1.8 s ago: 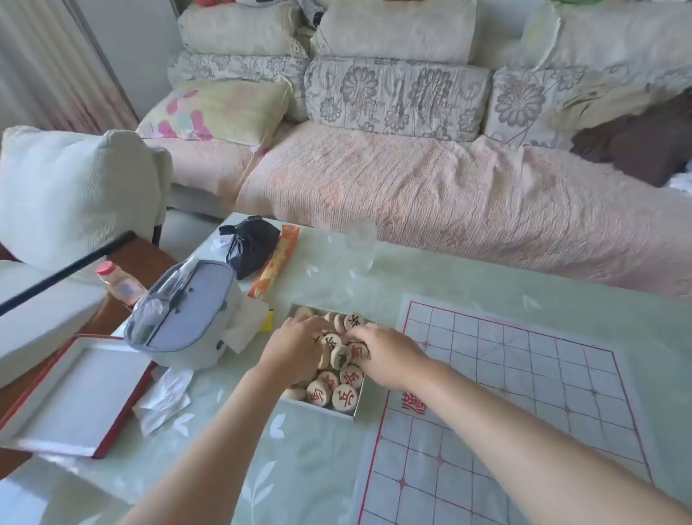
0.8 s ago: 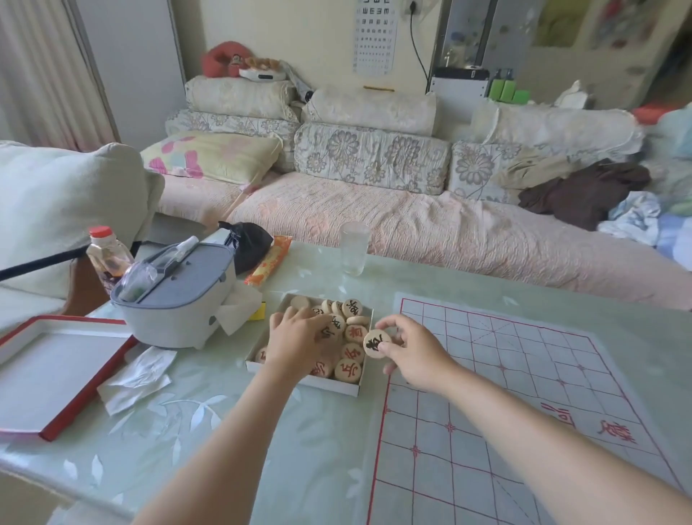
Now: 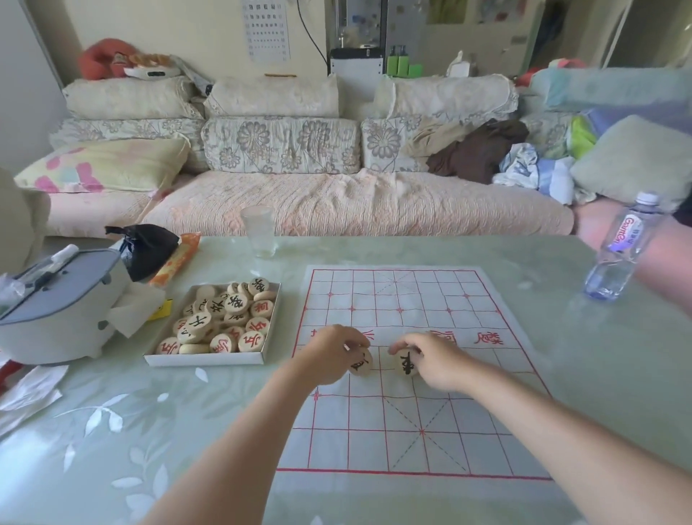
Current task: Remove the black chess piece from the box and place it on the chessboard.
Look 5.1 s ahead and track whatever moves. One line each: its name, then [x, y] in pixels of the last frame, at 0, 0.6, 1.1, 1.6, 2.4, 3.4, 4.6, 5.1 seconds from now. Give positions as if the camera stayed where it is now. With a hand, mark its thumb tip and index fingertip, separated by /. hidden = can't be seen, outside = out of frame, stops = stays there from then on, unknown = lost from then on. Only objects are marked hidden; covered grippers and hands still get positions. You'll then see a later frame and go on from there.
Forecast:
black chariot (車) chess piece: [405, 363] [405, 359] [399, 362] [327, 422] [298, 471] [268, 458] [274, 461] [274, 461]
black horse (馬) chess piece: [360, 362] [356, 358] [348, 368] [286, 401] [279, 413] [314, 441] [308, 469] [308, 469]
black elephant (象) chess piece: [235, 302] [235, 302] [235, 302] [235, 302] [235, 302] [235, 302] [235, 302] [280, 315]
black advisor (士) chess piece: [198, 323] [198, 323] [198, 323] [198, 323] [198, 323] [198, 323] [198, 322] [239, 318]
left hand: [358, 348]/[369, 343] [376, 373]/[365, 344] [363, 380]/[360, 355] [293, 415]/[304, 386] [281, 436]/[282, 383] [274, 482]/[280, 437] [189, 328]/[188, 298] [243, 327]/[241, 301]
right hand: [420, 352]/[387, 353] [415, 365]/[389, 348] [388, 363]/[381, 344] [312, 445]/[322, 409] [269, 435]/[277, 401] [302, 463]/[305, 429] [229, 313]/[234, 286] [262, 327]/[269, 304]

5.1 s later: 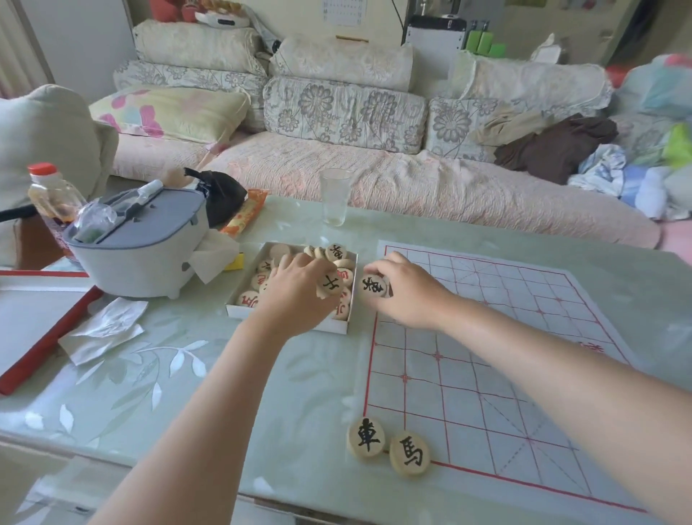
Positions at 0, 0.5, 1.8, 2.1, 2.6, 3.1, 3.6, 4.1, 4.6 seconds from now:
black elephant (象) chess piece: [374, 286] [502, 415] [496, 425] [463, 439] [454, 462] stops
black advisor (士) chess piece: [330, 283] [456, 379] [536, 399] [516, 446] [495, 465] stops
black general (將) chess piece: hidden [287, 293] [287, 293] [287, 293] [287, 293] [277, 289] [268, 285] [286, 289] [377, 298]
black soldier (卒) chess piece: hidden hidden hidden hidden hidden hidden [293, 264] [298, 264] [424, 302]
left hand: [338, 292]/[335, 264] [481, 401]/[456, 363] [518, 453]/[514, 411] [479, 466]/[477, 423] [475, 496]/[463, 430] [327, 297]/[328, 288] [275, 292]/[268, 266] [282, 290]/[284, 274] [375, 290]/[381, 284]
right hand: [359, 296]/[363, 273] [512, 423]/[480, 397] [538, 429]/[538, 390] [527, 488]/[516, 430] [507, 510]/[482, 430] [387, 316]/[383, 310] [313, 268]/[282, 251] [306, 267]/[298, 261] [429, 299]/[414, 285]

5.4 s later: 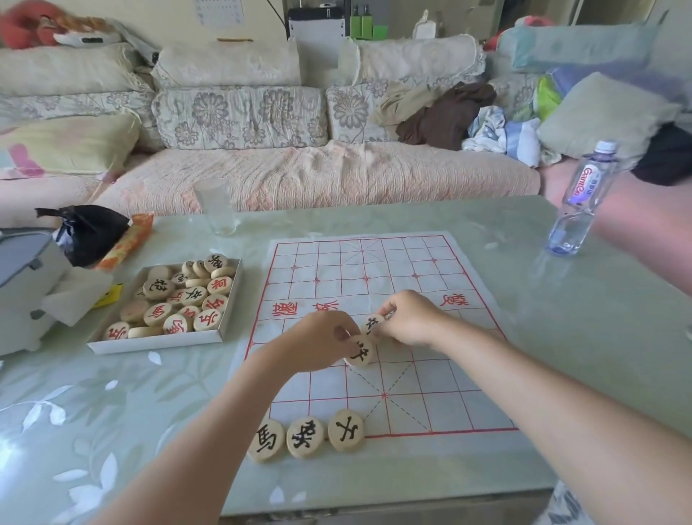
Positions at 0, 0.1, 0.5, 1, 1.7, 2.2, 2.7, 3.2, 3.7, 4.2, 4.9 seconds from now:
black general (將) chess piece: [360, 351] [364, 348] [373, 341] [388, 418] [390, 429] stops
black soldier (卒) chess piece: [194, 294] [194, 294] [194, 294] [194, 294] [194, 294] [194, 294] [193, 293] [128, 290] [114, 292] [231, 292] [265, 314]
black cannon (砲) chess piece: [158, 288] [158, 288] [158, 288] [158, 288] [158, 288] hidden hidden hidden [158, 283] [280, 301] [275, 365]
left hand: [357, 343]/[360, 337] [362, 340]/[362, 336] [369, 334]/[364, 337] [354, 454]/[362, 403] [286, 328]/[286, 320] [159, 298]/[174, 282] [142, 306]/[137, 283] [111, 293]/[113, 278] [115, 297]/[117, 285] [243, 299]/[233, 283] [274, 331]/[265, 302]
right hand: [378, 330]/[377, 324] [375, 329]/[382, 325] [368, 366]/[355, 327] [393, 434]/[373, 401] [328, 337]/[315, 333] [215, 290]/[203, 288] [187, 298]/[178, 288] [130, 299]/[122, 273] [148, 295]/[143, 272] [265, 314]/[265, 297] [271, 338]/[279, 318]

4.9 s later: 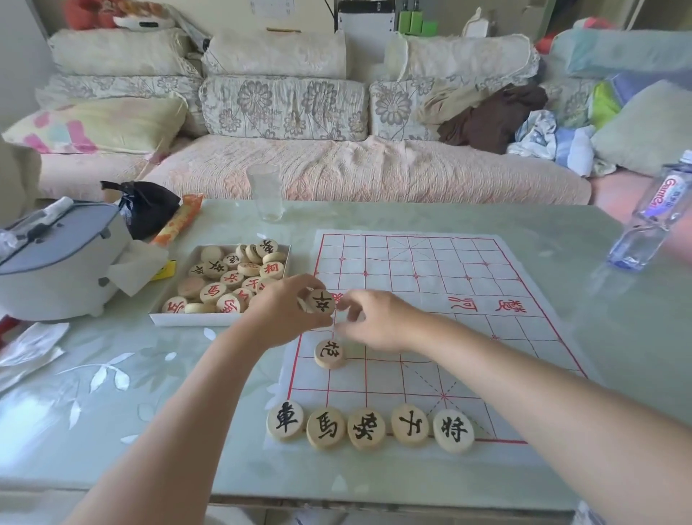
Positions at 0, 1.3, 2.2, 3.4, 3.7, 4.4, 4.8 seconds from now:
black soldier (卒) chess piece: [321, 302] [365, 330] stops
black elephant (象) chess piece: [267, 248] [267, 248] [258, 249] [213, 266] [215, 265] [336, 272] [453, 336]
black horse (馬) chess piece: hidden hidden hidden [247, 251] [245, 250] [376, 273] [493, 346]
left hand: [333, 319]/[324, 290] [260, 279]/[267, 270] [191, 269]/[198, 251] [215, 271]/[207, 252] [219, 271]/[210, 250] [349, 280]/[339, 253] [469, 353]/[470, 329]
right hand: [332, 326]/[337, 307] [302, 282]/[294, 275] [264, 246]/[255, 240] [243, 258]/[248, 246] [240, 260]/[246, 241] [363, 283]/[367, 262] [480, 365]/[471, 335]

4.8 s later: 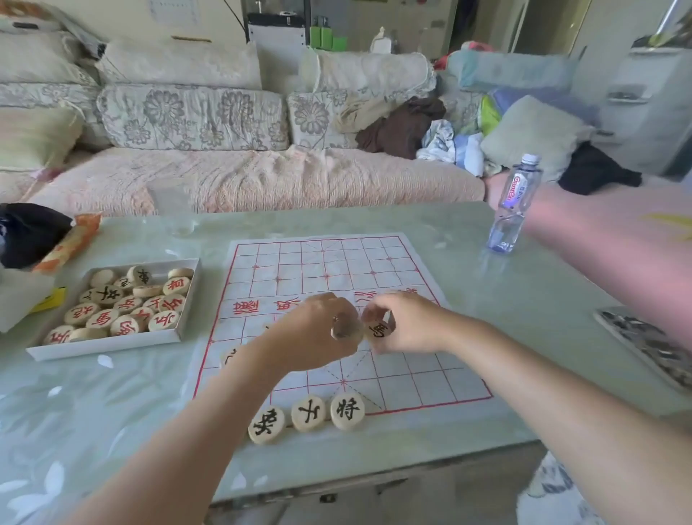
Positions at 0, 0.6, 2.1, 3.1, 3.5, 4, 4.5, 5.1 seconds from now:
black elephant (象) chess piece: [344, 326] [402, 377] [426, 398] stops
black horse (馬) chess piece: [377, 329] [444, 380] [450, 387] [456, 396] stops
black chariot (車) chess piece: hidden hidden hidden hidden hidden [131, 279] [90, 290] [61, 301]
left hand: [357, 338]/[359, 317] [414, 395]/[416, 365] [431, 419]/[425, 373] [230, 302]/[222, 291] [93, 310]/[94, 291] [81, 304]/[77, 283] [83, 300]/[73, 264] [70, 303]/[58, 283]
right hand: [370, 348]/[363, 322] [448, 403]/[429, 368] [440, 424]/[423, 369] [283, 305]/[271, 300] [165, 286]/[151, 279] [140, 278]/[128, 278] [80, 281]/[82, 279] [103, 300]/[79, 286]

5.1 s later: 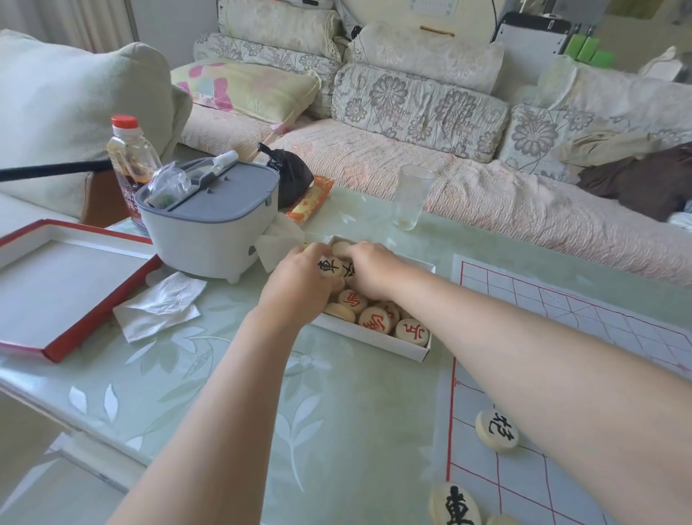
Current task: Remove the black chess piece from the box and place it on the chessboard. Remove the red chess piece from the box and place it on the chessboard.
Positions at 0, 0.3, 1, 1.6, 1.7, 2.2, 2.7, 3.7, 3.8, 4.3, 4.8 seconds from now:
black chariot (車) chess piece: [330, 267] [347, 262] [634, 388] outside outside outside outside hidden hidden hidden hidden
black soldier (卒) chess piece: [347, 267] [382, 253] outside outside outside outside outside hidden hidden hidden hidden
left hand: [338, 273]/[332, 248] [358, 266]/[340, 241] [654, 415]/[640, 373] outside outside outside outside [422, 302]/[425, 296] [380, 293]/[389, 284] [327, 278]/[325, 264] [323, 277]/[322, 257]
right hand: [348, 276]/[331, 252] [375, 264]/[373, 241] outside outside outside outside outside [498, 346]/[471, 334] [460, 327]/[436, 315] [358, 263]/[339, 250] [343, 267]/[333, 251]

